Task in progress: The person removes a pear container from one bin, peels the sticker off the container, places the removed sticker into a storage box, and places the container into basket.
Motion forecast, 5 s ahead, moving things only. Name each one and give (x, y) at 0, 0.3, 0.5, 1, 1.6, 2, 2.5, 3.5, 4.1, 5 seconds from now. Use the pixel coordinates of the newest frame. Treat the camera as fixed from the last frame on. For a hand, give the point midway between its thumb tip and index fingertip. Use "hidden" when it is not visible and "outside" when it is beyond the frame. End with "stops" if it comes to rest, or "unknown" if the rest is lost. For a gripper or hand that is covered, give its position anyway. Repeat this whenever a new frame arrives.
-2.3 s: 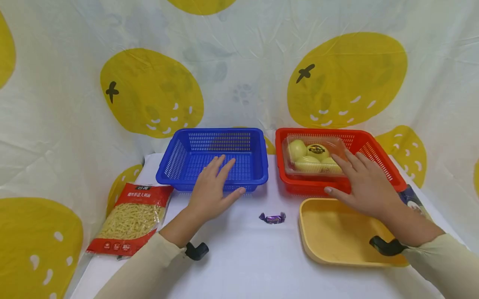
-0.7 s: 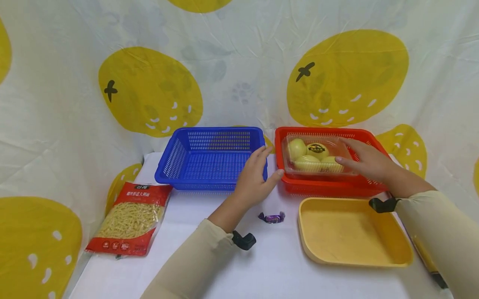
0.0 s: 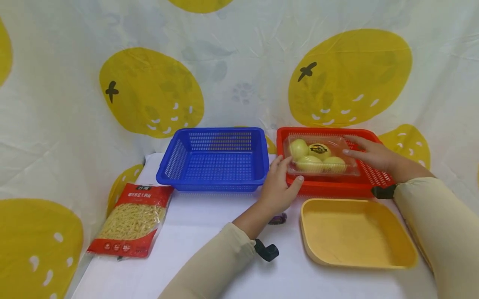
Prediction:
clear plastic container of pears: (321, 155) (321, 155) (321, 155) (321, 155) (320, 154) (320, 153) (321, 153) (324, 150) (331, 146) (332, 151)
black and gold sticker: (319, 149) (319, 149) (319, 149) (319, 149) (318, 149) (318, 148) (316, 147) (318, 143) (325, 138) (328, 139)
left hand: (303, 166) (300, 166) (295, 167) (294, 168) (294, 167) (295, 167) (295, 167) (295, 167) (299, 161) (290, 162)
right hand: (350, 144) (353, 142) (354, 141) (352, 143) (347, 143) (348, 138) (347, 138) (350, 136) (359, 132) (368, 135)

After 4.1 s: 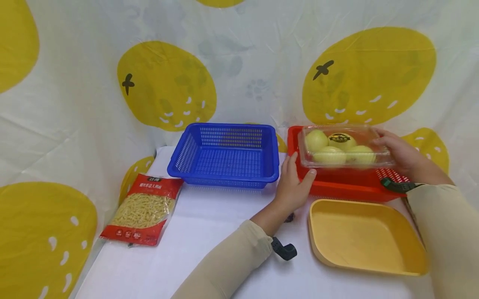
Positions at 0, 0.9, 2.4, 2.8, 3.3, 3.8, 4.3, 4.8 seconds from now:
clear plastic container of pears: (345, 147) (347, 151) (285, 184) (260, 192) (232, 206) (222, 213) (216, 220) (215, 220)
black and gold sticker: (339, 138) (343, 139) (283, 172) (260, 181) (232, 196) (222, 203) (215, 212) (214, 212)
left hand: (310, 161) (302, 161) (236, 194) (215, 201) (191, 213) (179, 221) (178, 225) (183, 225)
right hand: (374, 133) (384, 137) (329, 171) (305, 179) (276, 190) (264, 200) (256, 208) (252, 208)

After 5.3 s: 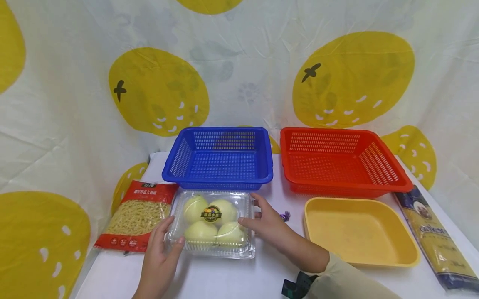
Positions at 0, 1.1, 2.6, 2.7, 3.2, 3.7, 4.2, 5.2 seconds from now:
black and gold sticker: (211, 214) (211, 214) (208, 215) (208, 215) (209, 215) (218, 215) (238, 216) (293, 215)
right hand: (249, 207) (224, 210) (217, 215) (217, 215) (215, 213) (227, 211) (247, 211) (303, 211)

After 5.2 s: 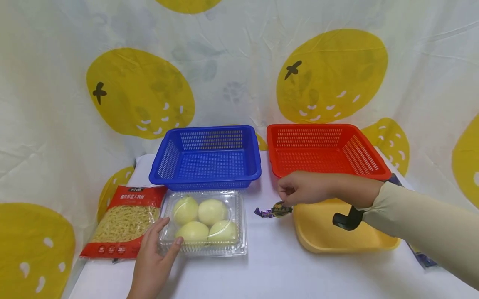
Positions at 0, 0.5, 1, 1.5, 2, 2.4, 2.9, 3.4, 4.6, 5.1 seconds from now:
black and gold sticker: (281, 209) (315, 210) (331, 226) (335, 231) stops
left hand: (180, 228) (180, 227) (180, 228) (179, 227) (179, 227) (174, 219) (163, 203) (156, 188) (159, 170) (161, 170)
right hand: (291, 205) (325, 206) (342, 222) (342, 225) (341, 224) (333, 218) (324, 208) (309, 199) (260, 203) (246, 205)

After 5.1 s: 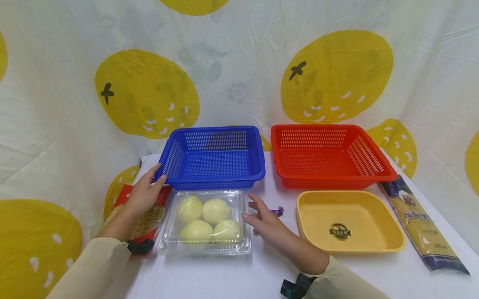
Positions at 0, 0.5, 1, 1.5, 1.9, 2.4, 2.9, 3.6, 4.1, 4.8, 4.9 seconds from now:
clear plastic container of pears: (207, 222) (207, 222) (207, 221) (205, 222) (206, 222) (209, 220) (215, 201) (224, 161) (219, 153) (210, 153) (209, 153)
right hand: (250, 205) (243, 202) (241, 201) (241, 202) (240, 203) (247, 199) (256, 180) (262, 142) (254, 134) (240, 137) (239, 138)

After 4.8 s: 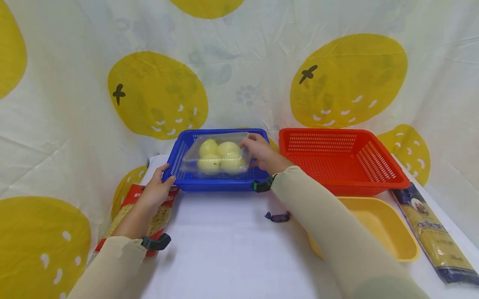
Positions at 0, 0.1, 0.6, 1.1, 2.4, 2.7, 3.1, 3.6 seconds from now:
right hand: (248, 140) (247, 140) (245, 141) (248, 141) (239, 140) (240, 143) (241, 145) (242, 148)

